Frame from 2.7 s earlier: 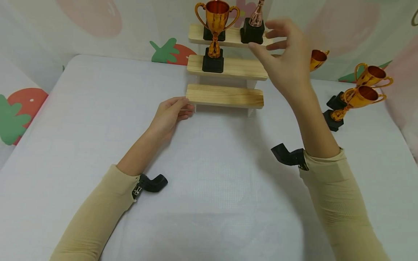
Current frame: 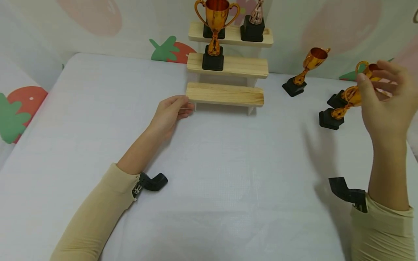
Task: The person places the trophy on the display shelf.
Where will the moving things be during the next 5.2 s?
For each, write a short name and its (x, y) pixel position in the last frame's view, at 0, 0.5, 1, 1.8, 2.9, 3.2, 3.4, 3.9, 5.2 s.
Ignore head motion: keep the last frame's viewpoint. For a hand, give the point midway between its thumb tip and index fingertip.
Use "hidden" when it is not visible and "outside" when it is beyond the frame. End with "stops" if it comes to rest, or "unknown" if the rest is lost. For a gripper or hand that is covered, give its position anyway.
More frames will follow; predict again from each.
large gold trophy with black base: (348, 104) (348, 104) (348, 104) (348, 106) (340, 104) (333, 103) (329, 102) (318, 102) (307, 82)
right hand: (356, 71) (361, 77) (365, 81) (349, 92) (341, 89) (335, 88) (330, 89) (321, 91) (313, 65)

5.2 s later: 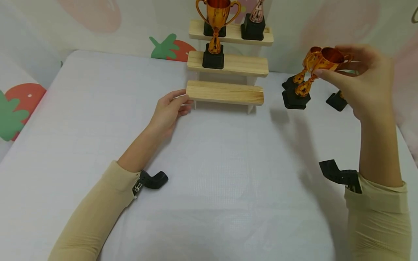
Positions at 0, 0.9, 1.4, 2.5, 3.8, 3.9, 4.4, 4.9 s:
large gold trophy with black base: (312, 78) (298, 56) (288, 44) (263, 36) (259, 38) stops
right hand: (313, 64) (302, 36) (292, 25) (269, 11) (262, 17) (262, 18) (270, 18) (291, 19)

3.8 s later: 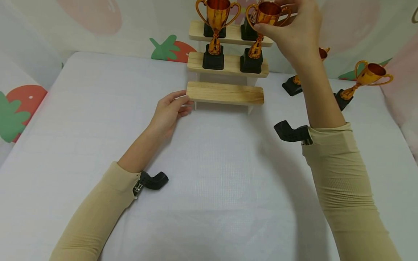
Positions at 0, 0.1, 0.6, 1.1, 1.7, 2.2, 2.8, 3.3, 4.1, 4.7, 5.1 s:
small gold trophy with black base: (298, 78) (298, 78) (298, 78) (298, 78) (298, 78) (298, 78) (298, 78) (298, 78) (304, 71) stops
right hand: (262, 18) (262, 18) (270, 19) (290, 20) (306, 30) (315, 38) (308, 50) (306, 54) (305, 60) stops

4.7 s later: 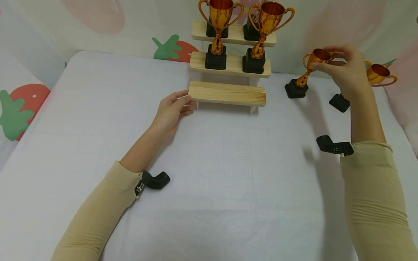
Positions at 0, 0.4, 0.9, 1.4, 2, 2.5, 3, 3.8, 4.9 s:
small gold trophy with black base: (308, 73) (307, 72) (306, 72) (304, 73) (296, 75) (280, 75) (263, 74) (245, 72) (222, 70)
right hand: (307, 62) (306, 61) (304, 61) (302, 61) (295, 61) (281, 60) (264, 58) (245, 57) (221, 54)

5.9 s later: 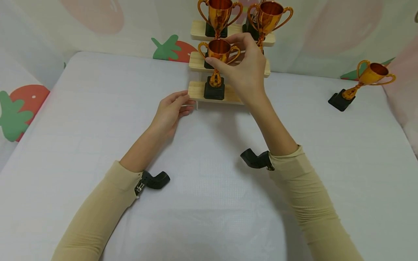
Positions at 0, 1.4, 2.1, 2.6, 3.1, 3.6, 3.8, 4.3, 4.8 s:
right hand: (215, 55) (259, 55) (277, 57) (295, 56) (318, 52) (341, 51) (352, 50) (372, 52) (385, 55)

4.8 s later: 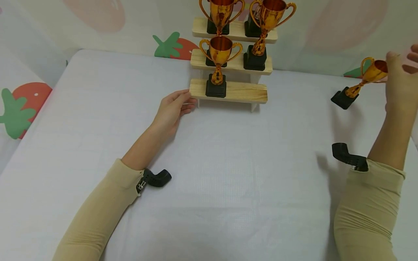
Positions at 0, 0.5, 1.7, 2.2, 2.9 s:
small gold trophy with black base: (362, 83) (365, 84) (362, 82) (355, 80) (337, 77)
right hand: (390, 52) (378, 62) (365, 68) (358, 66) (337, 65)

